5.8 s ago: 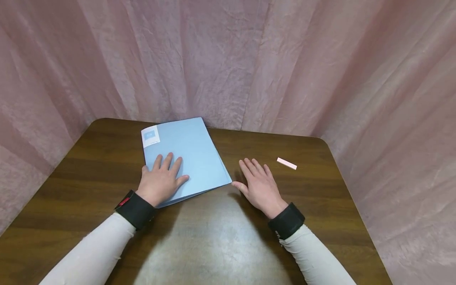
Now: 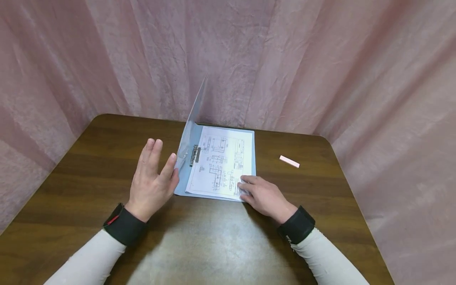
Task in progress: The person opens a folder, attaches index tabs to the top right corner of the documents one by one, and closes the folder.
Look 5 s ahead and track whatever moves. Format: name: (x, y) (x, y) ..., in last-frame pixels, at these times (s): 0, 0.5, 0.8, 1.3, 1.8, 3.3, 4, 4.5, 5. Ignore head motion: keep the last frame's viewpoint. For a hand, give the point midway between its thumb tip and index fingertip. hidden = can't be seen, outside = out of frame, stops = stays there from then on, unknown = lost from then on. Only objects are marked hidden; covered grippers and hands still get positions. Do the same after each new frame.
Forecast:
light blue folder with documents: (198, 158) (192, 157) (190, 157) (188, 157) stops
left hand: (175, 162) (170, 163) (174, 167) (182, 176) (187, 179) (184, 185) (184, 186) (191, 179) (192, 183)
right hand: (237, 191) (237, 191) (237, 192) (236, 193) (237, 192) (237, 192) (236, 193) (241, 189) (250, 183)

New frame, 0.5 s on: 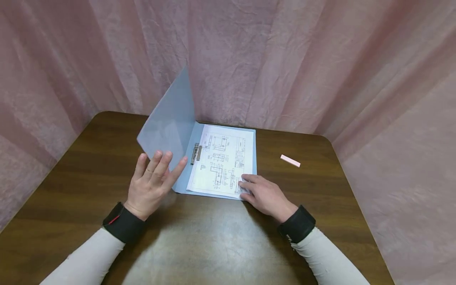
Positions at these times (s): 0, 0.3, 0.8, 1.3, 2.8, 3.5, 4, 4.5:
left hand: (172, 161) (175, 165) (183, 174) (189, 177) (185, 183) (186, 184) (192, 177) (193, 181)
right hand: (238, 190) (238, 190) (237, 191) (238, 191) (238, 191) (237, 191) (242, 188) (251, 181)

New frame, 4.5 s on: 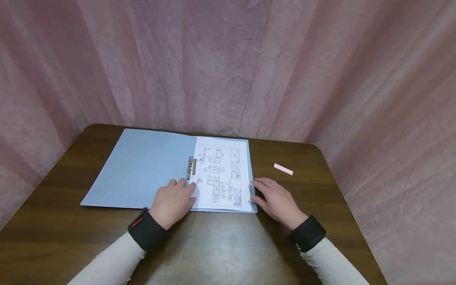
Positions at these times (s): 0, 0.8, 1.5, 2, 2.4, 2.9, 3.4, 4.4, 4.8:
pink index tab pad: (283, 169) (283, 169) (283, 169) (283, 169) (283, 169) (283, 169) (278, 167) (247, 168) (233, 175)
left hand: (191, 194) (191, 194) (191, 195) (191, 195) (191, 194) (192, 194) (194, 185) (217, 176) (219, 177)
right hand: (249, 191) (276, 169) (283, 171) (283, 172) (284, 171) (283, 172) (280, 169) (249, 171) (235, 178)

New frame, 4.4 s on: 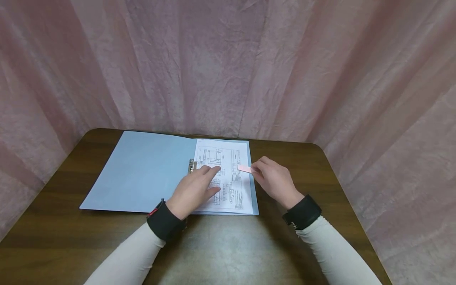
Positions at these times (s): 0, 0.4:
pink index tab pad: (247, 169) (234, 177)
right hand: (250, 172) (235, 180)

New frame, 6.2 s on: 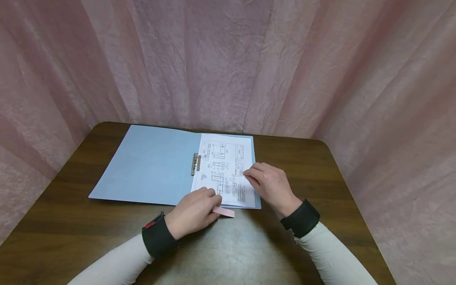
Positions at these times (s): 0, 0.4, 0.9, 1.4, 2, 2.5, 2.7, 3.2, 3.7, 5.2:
single pink index tab: (241, 173) (240, 174) (240, 174) (241, 174) (244, 170) (247, 166) (249, 162) (251, 156) (251, 150) (249, 144)
left hand: (216, 212) (213, 214) (213, 216) (214, 192) (205, 181) (204, 184) stops

